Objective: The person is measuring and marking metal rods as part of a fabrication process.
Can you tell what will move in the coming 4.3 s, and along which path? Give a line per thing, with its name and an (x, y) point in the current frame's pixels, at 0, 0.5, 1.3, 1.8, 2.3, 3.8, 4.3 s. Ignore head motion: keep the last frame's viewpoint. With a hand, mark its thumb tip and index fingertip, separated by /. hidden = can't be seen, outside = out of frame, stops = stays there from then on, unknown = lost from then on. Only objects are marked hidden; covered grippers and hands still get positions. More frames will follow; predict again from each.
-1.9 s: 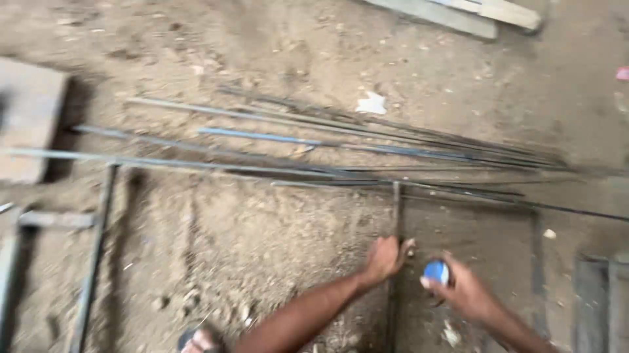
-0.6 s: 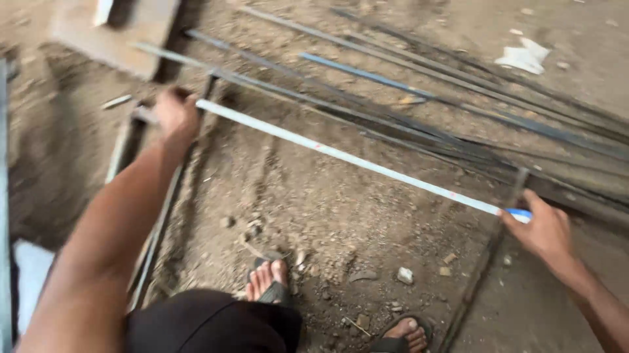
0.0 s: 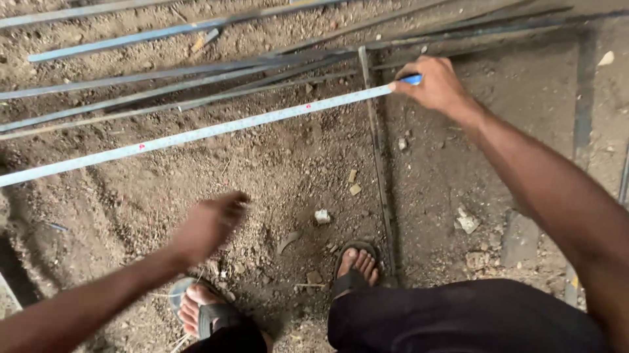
blue tape measure: (411, 80) (411, 72) (410, 88) (417, 86) (414, 75) (410, 128) (360, 163)
dark square metal rod: (379, 172) (377, 165) (369, 183) (368, 181) (359, 181) (369, 176) (369, 176)
left hand: (231, 216)/(240, 205) (376, 169)/(369, 159) (373, 184)/(365, 174) (366, 186)/(359, 174) (360, 184)/(360, 179) (267, 156)/(263, 140) (369, 162)/(363, 139)
right hand: (390, 91)/(396, 82) (395, 85)/(398, 74) (394, 96)/(395, 86) (398, 98)/(400, 88) (397, 87)/(399, 78) (389, 136)/(389, 127) (366, 155)/(359, 156)

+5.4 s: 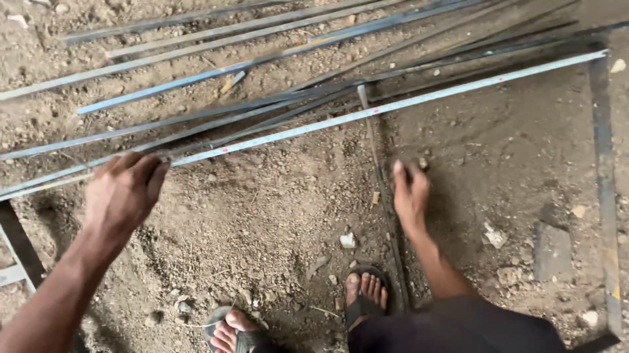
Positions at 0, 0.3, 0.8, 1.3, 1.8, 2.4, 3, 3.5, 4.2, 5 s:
blue tape measure: (149, 165) (152, 167) (150, 153) (150, 153) (150, 153) (151, 154) (151, 155) (252, 256) (307, 286) (378, 158)
dark square metal rod: (387, 201) (384, 203) (382, 206) (373, 198) (373, 196) (372, 197) (372, 197) (357, 206) stops
left hand: (164, 167)/(156, 166) (170, 168)/(162, 164) (172, 161)/(167, 158) (174, 162)/(166, 160) (172, 161)/(164, 159) (175, 161)/(165, 160) (173, 161)/(164, 160) (261, 252)/(265, 247) (189, 240)/(189, 213) (112, 221)/(124, 233)
right hand: (398, 166)/(392, 169) (390, 224)/(394, 209) (384, 227)/(389, 209) (379, 224)/(384, 207) (379, 223)/(384, 207) (379, 224)/(382, 208) (379, 224)/(383, 207) (401, 181)/(389, 173) (302, 249)/(306, 258) (367, 157)/(373, 145)

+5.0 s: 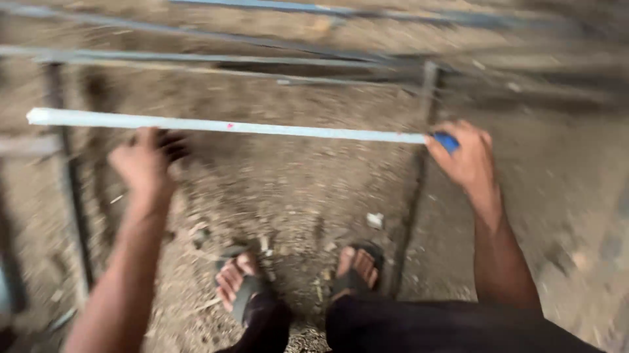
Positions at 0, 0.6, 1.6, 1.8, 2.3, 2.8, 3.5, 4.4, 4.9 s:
blue tape measure: (444, 143) (475, 140) (477, 137) (477, 137) (474, 137) (474, 136) (475, 135) (473, 137) (447, 171)
left hand: (153, 123)/(160, 139) (298, 249)/(289, 255) (419, 200)/(409, 198) (418, 199)/(408, 192) (420, 197)/(413, 185) (417, 195)/(411, 185) (420, 198)/(408, 185) (420, 197)/(407, 190) (363, 134)/(370, 132)
right hand: (427, 141)/(436, 132) (460, 140)/(463, 134) (462, 137)/(466, 130) (461, 137)/(466, 129) (458, 136)/(464, 129) (457, 136)/(463, 130) (460, 135)/(464, 130) (459, 136)/(464, 130) (424, 173)/(424, 167)

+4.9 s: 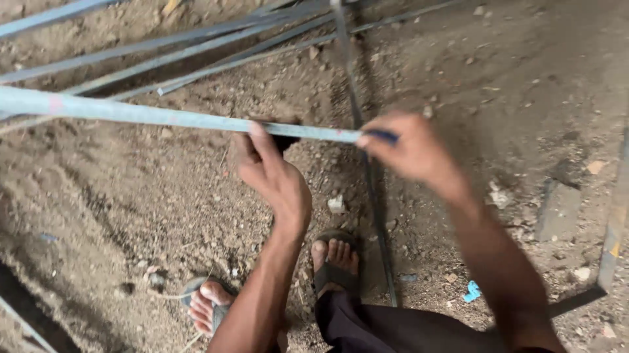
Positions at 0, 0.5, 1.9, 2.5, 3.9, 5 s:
blue tape measure: (381, 137) (339, 141) (224, 105) (225, 106) (327, 133) (404, 90)
dark square metal rod: (366, 157) (366, 157) (360, 151) (358, 152) (349, 164) (349, 164)
left hand: (258, 134)/(274, 124) (348, 132)/(338, 137) (239, 100)/(226, 106) (241, 100)/(229, 106) (320, 129)/(300, 107) (168, 153)/(186, 155)
right hand: (363, 144)/(363, 135) (430, 112)/(424, 117) (355, 126)/(353, 110) (355, 127)/(353, 113) (337, 136)/(331, 134) (384, 91)/(401, 81)

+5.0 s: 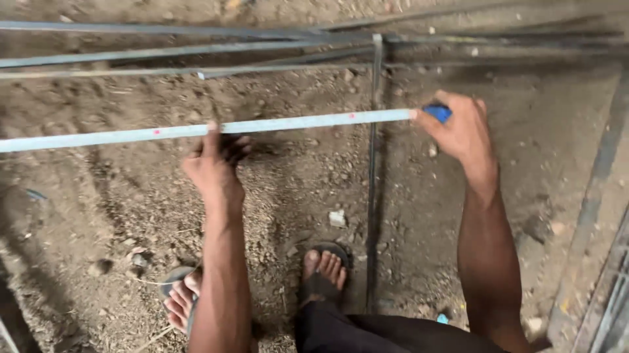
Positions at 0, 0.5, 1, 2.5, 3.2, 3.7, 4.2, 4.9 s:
blue tape measure: (436, 114) (433, 111) (430, 111) hidden hidden hidden (351, 154) (410, 196)
small bunch of square metal rods: hidden hidden hidden hidden outside outside outside (167, 225)
left hand: (211, 123)/(224, 130) (276, 132)/(285, 137) (274, 135)/(283, 139) outside outside outside outside (165, 239)/(147, 234)

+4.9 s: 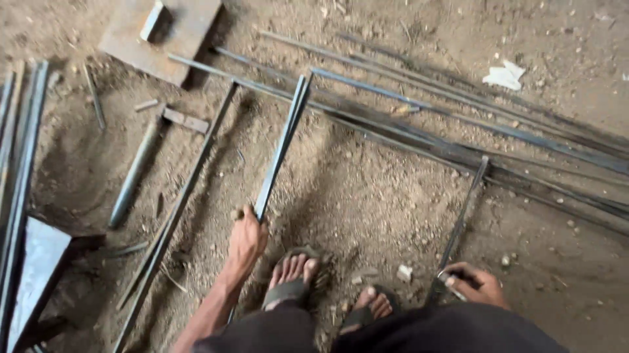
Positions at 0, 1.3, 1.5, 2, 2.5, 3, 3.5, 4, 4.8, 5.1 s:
blue tape measure: (456, 284) outside outside (571, 233) (583, 111) (536, 154) (510, 178) (525, 167) (505, 166) (498, 164)
small bunch of square metal rods: (261, 208) (270, 215) (265, 215) (259, 203) (258, 206) (234, 210) stops
bluish square metal rod: hidden hidden hidden hidden (278, 204) (348, 231) (354, 224) (355, 221) (356, 218) (350, 228)
left hand: (259, 214)/(249, 205) (278, 220)/(261, 204) (271, 222)/(254, 206) (265, 223)/(244, 200) (271, 221)/(266, 210) (351, 229)/(344, 231) (352, 230)/(348, 236) (353, 231)/(347, 238) (346, 236)/(333, 233) (303, 301)/(293, 305)
right hand: (450, 277)/(445, 271) outside outside (561, 234)/(573, 229) (558, 129)/(565, 126) (535, 153)/(530, 148) (505, 176)/(501, 173) (519, 166)/(519, 165) (499, 162)/(504, 157) (491, 158)/(494, 151)

